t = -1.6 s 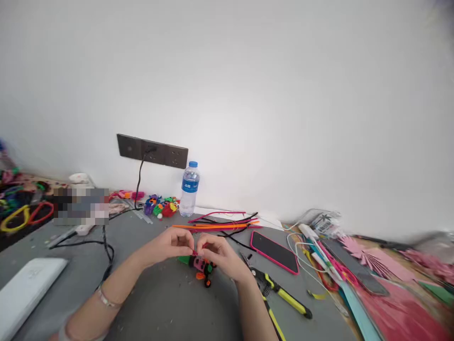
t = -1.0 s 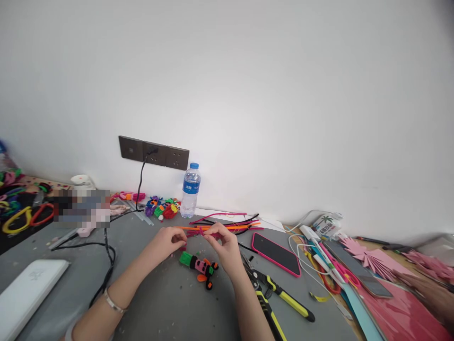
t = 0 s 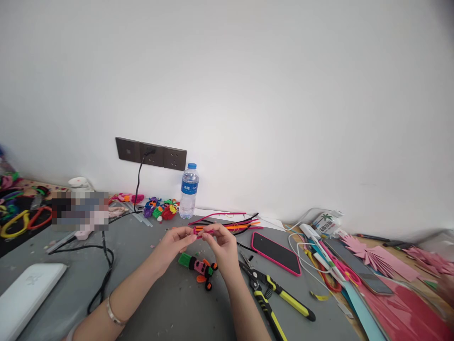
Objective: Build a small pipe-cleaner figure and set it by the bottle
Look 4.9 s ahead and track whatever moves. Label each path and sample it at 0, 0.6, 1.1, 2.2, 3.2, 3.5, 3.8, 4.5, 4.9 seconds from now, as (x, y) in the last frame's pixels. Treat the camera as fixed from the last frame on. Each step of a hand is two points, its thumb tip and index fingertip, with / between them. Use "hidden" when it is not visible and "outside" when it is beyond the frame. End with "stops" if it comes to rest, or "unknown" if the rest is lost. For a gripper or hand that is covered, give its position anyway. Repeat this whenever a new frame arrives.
small magenta pipe-cleaner piece: (199, 235) (201, 237) (202, 244) (199, 234) (201, 234) (200, 235) (202, 240) (198, 238) (198, 238)
left hand: (199, 233)/(193, 243) (200, 236)/(191, 247) (204, 247)/(194, 258) (195, 235)/(198, 235) (199, 236)/(196, 243) (198, 237)/(192, 246) (199, 243)/(191, 251) (197, 239)/(193, 244) (196, 236)/(194, 243)
right hand: (203, 233)/(204, 231) (205, 233)/(208, 237) (203, 235)/(208, 242) (201, 234)/(202, 237) (203, 234)/(202, 237) (204, 235)/(203, 240) stops

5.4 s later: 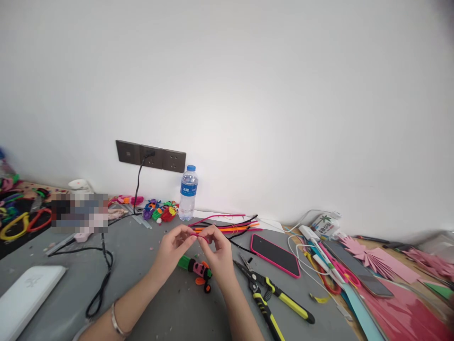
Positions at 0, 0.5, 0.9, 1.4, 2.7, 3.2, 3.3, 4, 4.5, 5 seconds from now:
small magenta pipe-cleaner piece: (197, 236) (193, 234) (191, 233) (195, 235) (196, 235) (194, 242) (194, 243) (193, 244) (197, 237) (197, 238)
left hand: (195, 235)/(195, 237) (191, 229)/(191, 232) (190, 227)/(188, 230) (196, 232)/(186, 231) (193, 231)/(190, 234) (197, 240)/(188, 246) (196, 242)/(187, 246) (195, 243)/(183, 243) (195, 235)/(197, 246) (195, 239)/(196, 249)

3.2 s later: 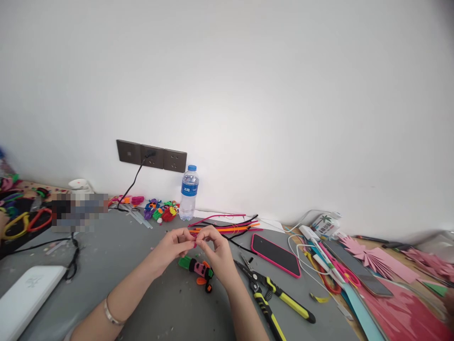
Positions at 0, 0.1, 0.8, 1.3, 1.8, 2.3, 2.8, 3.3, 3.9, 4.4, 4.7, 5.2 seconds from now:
left hand: (198, 240)/(190, 246) (198, 242)/(188, 246) (196, 243)/(184, 243) (196, 235)/(198, 245) (196, 239)/(197, 249) (195, 240)/(196, 250) (195, 239)/(197, 244) (196, 240)/(197, 247) (194, 237)/(192, 247) (188, 233)/(188, 237) (180, 240)/(179, 246) (183, 245)/(185, 247)

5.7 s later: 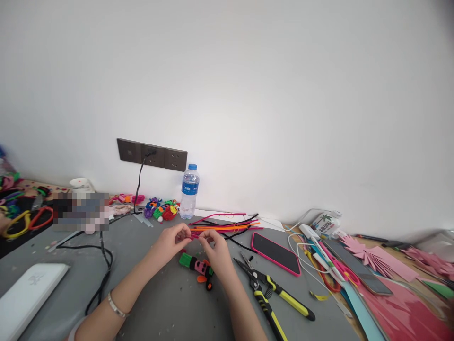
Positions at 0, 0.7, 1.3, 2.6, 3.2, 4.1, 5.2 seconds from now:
small magenta pipe-cleaner piece: (197, 237) (197, 238) (195, 233) (199, 232) (197, 235) (198, 239) (198, 255)
small magenta pipe-cleaner piece: (190, 237) (192, 238) (190, 233) (192, 233) (192, 235) (193, 239) (195, 255)
left hand: (191, 237)/(190, 239) (191, 239)/(194, 238) (190, 233)/(187, 233) (191, 236)/(191, 231) (190, 237)/(192, 233) (191, 238)/(193, 240) (194, 251)/(194, 256)
right hand: (201, 237)/(200, 241) (199, 239)/(197, 243) (205, 238)/(194, 235) (208, 233)/(202, 227) (203, 236)/(201, 241) (201, 240)/(199, 242) (200, 253)/(201, 256)

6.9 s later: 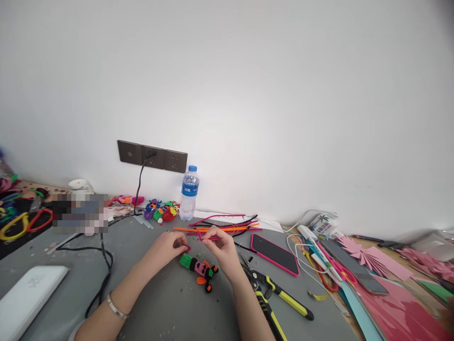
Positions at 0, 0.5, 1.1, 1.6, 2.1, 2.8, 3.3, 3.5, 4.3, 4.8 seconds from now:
small magenta pipe-cleaner piece: (205, 238) (199, 238) (201, 245) (203, 240) (200, 238) (199, 236) (195, 232) (196, 233) (198, 238) (199, 252)
left hand: (188, 247)/(186, 250) (198, 234)/(194, 243) (202, 250)/(192, 259) (200, 242)/(198, 248) (196, 238)/(195, 244) (193, 234)/(193, 242) (195, 231)/(193, 236) (196, 232)/(193, 237) (201, 238)/(192, 249) (202, 256)/(192, 265)
right hand: (204, 239)/(205, 242) (199, 239)/(199, 243) (202, 241)/(203, 243) (205, 239)/(209, 238) (204, 235)/(209, 236) (204, 235)/(210, 237) (200, 238)/(203, 245) (201, 239)/(201, 248) (204, 236)/(203, 241) (200, 245)/(196, 247)

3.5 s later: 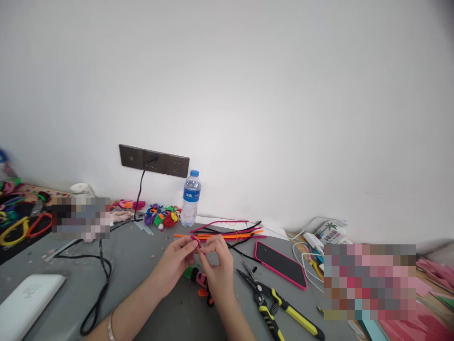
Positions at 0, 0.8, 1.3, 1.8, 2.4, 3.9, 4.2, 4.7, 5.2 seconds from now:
small magenta pipe-cleaner piece: (197, 242) (200, 248) (200, 263) (199, 257) (200, 247) (197, 245) (189, 246) (191, 250) hidden
left hand: (198, 241)/(195, 246) (203, 248)/(194, 259) (204, 268)/(193, 277) (201, 255)/(190, 270) (199, 249)/(199, 249) (196, 244)/(197, 246) (188, 245)/(189, 248) (186, 242)/(191, 240) (192, 249)/(198, 247)
right hand: (203, 248)/(203, 259) (206, 246)/(205, 251) (202, 256)/(198, 257) (200, 256)/(199, 257) (204, 247)/(204, 248) (201, 246)/(200, 251) (207, 244)/(204, 242) (235, 238)/(228, 239) (231, 245)/(224, 242)

